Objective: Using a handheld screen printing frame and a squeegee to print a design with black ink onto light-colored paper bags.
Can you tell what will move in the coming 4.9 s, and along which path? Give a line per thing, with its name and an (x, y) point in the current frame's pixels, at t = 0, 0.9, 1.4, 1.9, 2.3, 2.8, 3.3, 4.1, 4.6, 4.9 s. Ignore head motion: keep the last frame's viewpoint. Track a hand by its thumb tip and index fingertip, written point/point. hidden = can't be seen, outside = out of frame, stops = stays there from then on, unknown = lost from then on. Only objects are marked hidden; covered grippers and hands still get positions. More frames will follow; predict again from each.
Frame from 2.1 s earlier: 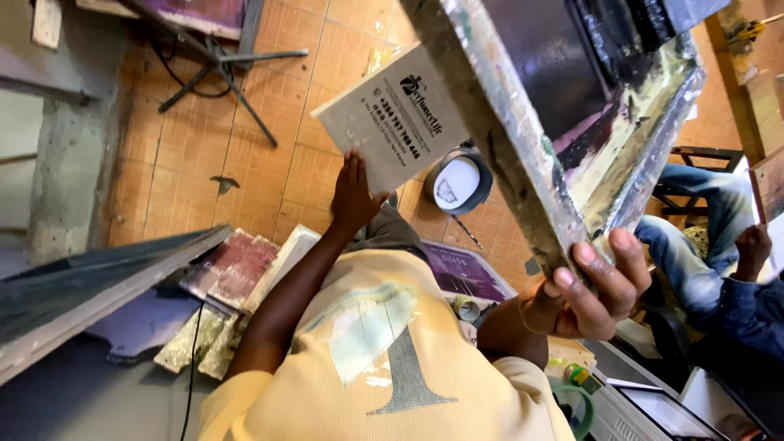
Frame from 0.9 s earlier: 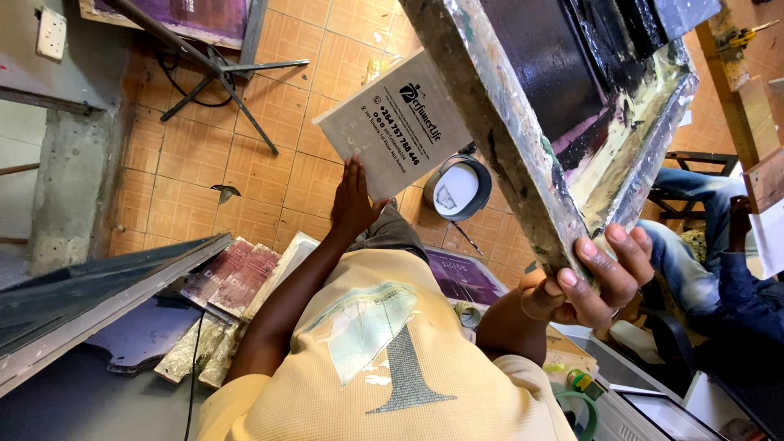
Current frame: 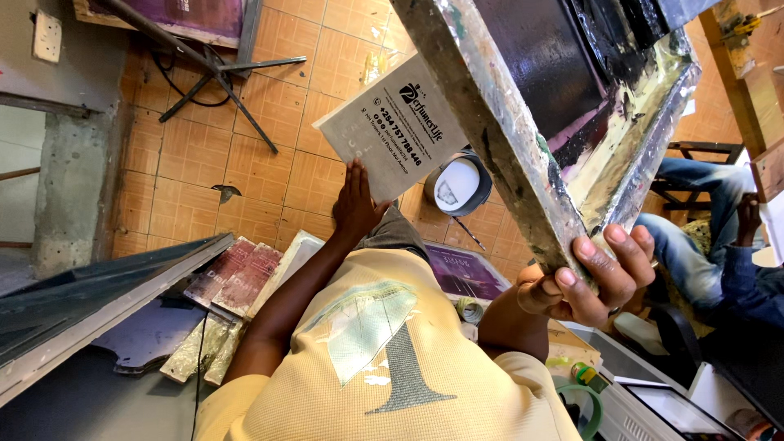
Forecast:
right hand: (536, 285)/(566, 275) (568, 287)/(576, 279) (551, 290)/(566, 278) (549, 292)/(566, 277) (545, 288)/(563, 275) (550, 291)/(565, 276) (545, 292)/(560, 277) (549, 292)/(560, 279) stops

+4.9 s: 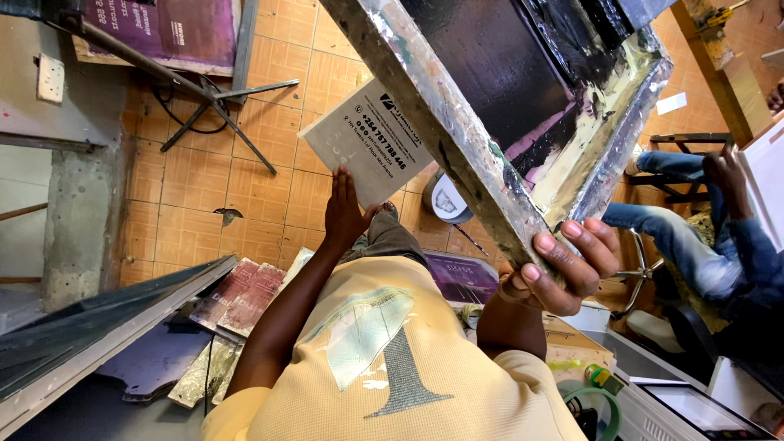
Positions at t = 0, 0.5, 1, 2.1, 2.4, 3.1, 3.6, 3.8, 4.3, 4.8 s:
ink-stained screen printing frame: (505, 71) (508, 66) (511, 56) (515, 81) (514, 92) (521, 111) (466, 90) (423, 90) (414, 98) (415, 100)
black ink-covered squeegee: (635, 12) (635, 12) (635, 12) (635, 12) (635, 12) (635, 12) (635, 12) (635, 12) (635, 12) (539, 42)
light-colored paper bag: (767, 186) (767, 186) (767, 186) (767, 186) (767, 186) (422, 206) (364, 160) (351, 199) hidden hidden
left hand: (378, 209)/(349, 174) (379, 208)/(349, 173) (377, 208)/(347, 170) (340, 194)/(329, 190) (342, 182)/(330, 173) (392, 202)/(368, 180) (358, 154)/(318, 110) (351, 164)/(326, 132) (349, 191)/(360, 197) (345, 189)/(354, 201)
right hand: (521, 283)/(531, 274) (517, 285)/(532, 272) (528, 287)/(542, 273) (559, 315)/(570, 301) (548, 309)/(565, 295) (565, 325)/(574, 318) (465, 277)/(469, 285) (406, 268)/(402, 271) (386, 261)/(378, 259) (476, 61)/(482, 56)

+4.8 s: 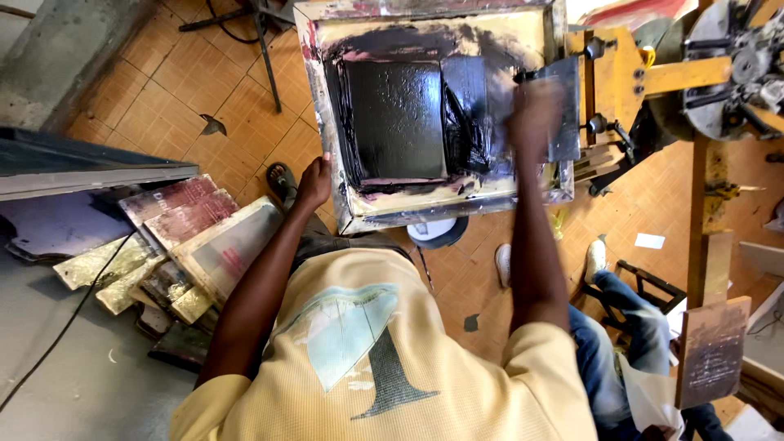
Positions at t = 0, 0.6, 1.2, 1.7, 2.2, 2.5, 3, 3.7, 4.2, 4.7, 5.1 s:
ink-stained screen printing frame: (435, 110) (437, 108) (432, 104) (433, 110) (442, 112) (435, 104) (433, 90) (440, 99) (436, 97) (430, 102) (448, 107)
black ink-covered squeegee: (554, 110) (474, 104) (303, 56) (340, 125) (347, 117) (354, 162) (360, 38) (398, 133) (380, 134) (539, 98) (629, 111)
left hand: (327, 155)/(331, 171) (329, 154)/(336, 171) (325, 158)/(332, 178) (330, 161)/(337, 180) (338, 172)/(336, 173) (332, 154)/(335, 171) (333, 180)/(340, 201) (335, 183)/(338, 208) (336, 184)/(339, 207) (334, 186)/(339, 208) (350, 217)/(359, 236)
right hand: (505, 106)/(513, 106) (493, 143)/(493, 145) (384, 68)/(379, 71) (419, 152)/(417, 149) (409, 152)/(397, 143) (421, 174)/(402, 170) (421, 38)/(410, 35) (444, 145)/(421, 123) (406, 142)/(389, 119) (542, 117)/(562, 89) (422, 226)/(430, 210)

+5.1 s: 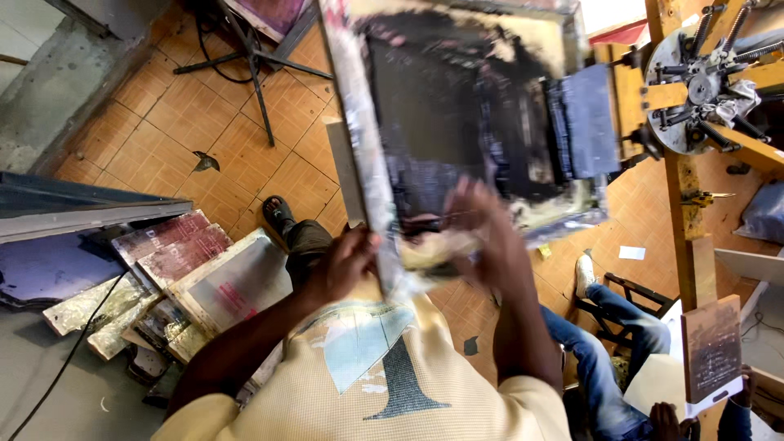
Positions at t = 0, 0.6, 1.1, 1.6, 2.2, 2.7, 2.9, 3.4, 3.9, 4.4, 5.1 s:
ink-stained screen printing frame: (466, 129) (569, 153) (561, 152) (546, 148) (534, 144) (536, 137) (533, 136) (538, 141) (531, 146) stops
light-colored paper bag: (343, 165) (400, 147) (394, 146) (392, 153) (384, 152) (382, 154) (380, 153) (378, 151) (374, 149) (368, 145) (370, 140)
left hand: (374, 235)/(380, 253) (377, 205)/(357, 170) (367, 208)/(357, 170) (365, 216)/(356, 178) (362, 214)/(354, 176) (360, 215)/(354, 176) (360, 215)/(353, 176) (361, 213)/(353, 174) (358, 211)/(353, 174) (358, 206)/(352, 168) (357, 200)/(351, 163)
right hand: (446, 239)/(460, 222) (503, 361)/(526, 360) (507, 362)/(524, 357) (500, 351)/(502, 347) (477, 349)/(494, 345) (482, 350)/(496, 340) (478, 348)/(492, 340) (480, 352)/(496, 345) (464, 358)/(479, 347) stops

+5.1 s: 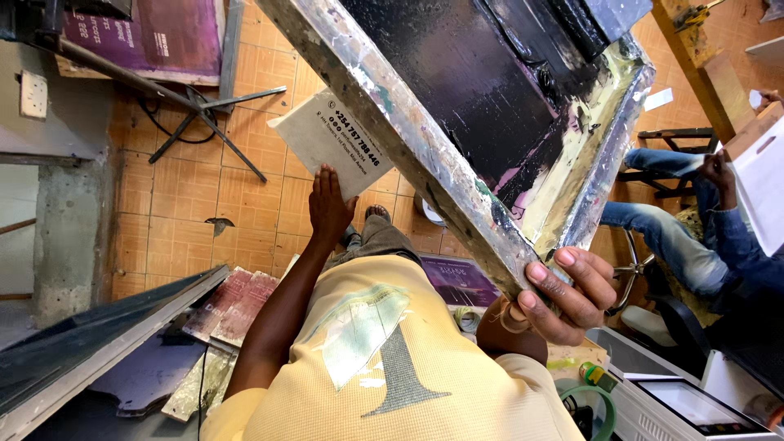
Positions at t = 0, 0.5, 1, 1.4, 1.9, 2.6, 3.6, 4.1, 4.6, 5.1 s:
ink-stained screen printing frame: (475, 80) (475, 76) (477, 80) (478, 79) (466, 75) (472, 83) (485, 98) (468, 100) (399, 94) (396, 102)
light-colored paper bag: (339, 138) (338, 135) (338, 140) (341, 136) (300, 92) hidden hidden hidden hidden hidden
light-colored paper bag: (760, 186) (760, 186) (760, 186) (760, 186) (760, 186) (760, 186) (439, 233) (347, 174) hidden hidden
left hand: (357, 200)/(333, 170) (354, 198)/(331, 168) (357, 198)/(332, 168) (356, 197)/(332, 167) (315, 155)/(289, 120) (337, 195)/(326, 185) (391, 221)/(390, 213) (351, 164)/(318, 140) (283, 140)/(293, 132) (329, 195)/(338, 201)
right hand: (510, 305)/(517, 299) (513, 302)/(517, 299) (528, 316)/(538, 302) (534, 319)/(543, 301) (500, 310)/(518, 300) (488, 293)/(491, 290) (504, 303)/(513, 287) (460, 284)/(463, 285) (364, 260)/(358, 257) (368, 248)/(369, 247)

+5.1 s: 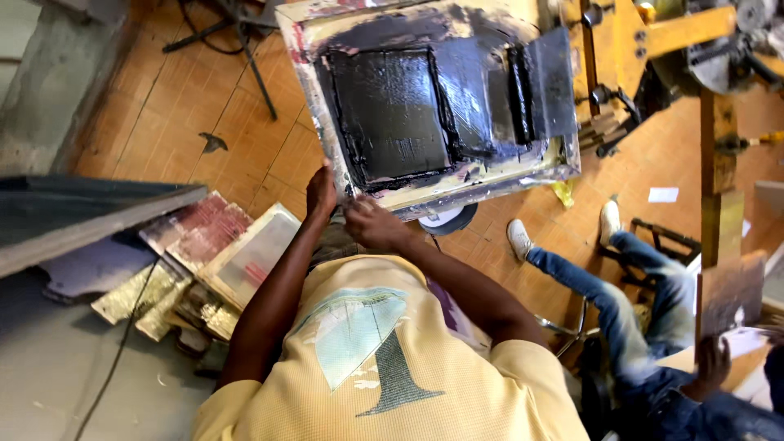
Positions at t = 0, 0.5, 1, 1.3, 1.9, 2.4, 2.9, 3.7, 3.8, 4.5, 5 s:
ink-stained screen printing frame: (431, 98) (432, 103) (439, 95) (435, 93) (434, 103) (429, 104) (434, 94) (434, 97) (439, 96) (447, 108) (543, 172)
black ink-covered squeegee: (543, 86) (539, 87) (374, 53) (335, 80) (359, 98) (385, 169) (370, 95) (428, 161) (480, 127) (571, 100) (571, 100)
light-colored paper bag: hidden hidden hidden hidden hidden hidden hidden hidden hidden (317, 145) (396, 118)
left hand: (329, 161)/(337, 169) (332, 166)/(337, 183) (336, 165)/(344, 176) (332, 165)/(336, 182) (335, 167)/(341, 181) (335, 172)/(343, 184) (342, 190)/(351, 204) (345, 200)/(346, 215) (346, 200)/(348, 217) (347, 213)/(358, 247) (383, 187)/(385, 184)
right hand: (347, 228)/(348, 227) (551, 83)/(580, 74) (412, 60)/(411, 60) (376, 63)/(363, 70) (408, 103)/(396, 94) (413, 183)/(396, 173) (420, 80)/(400, 76) (476, 173)/(468, 155) (520, 136)/(510, 116) (374, 292)/(369, 283) (502, 384)/(519, 367)

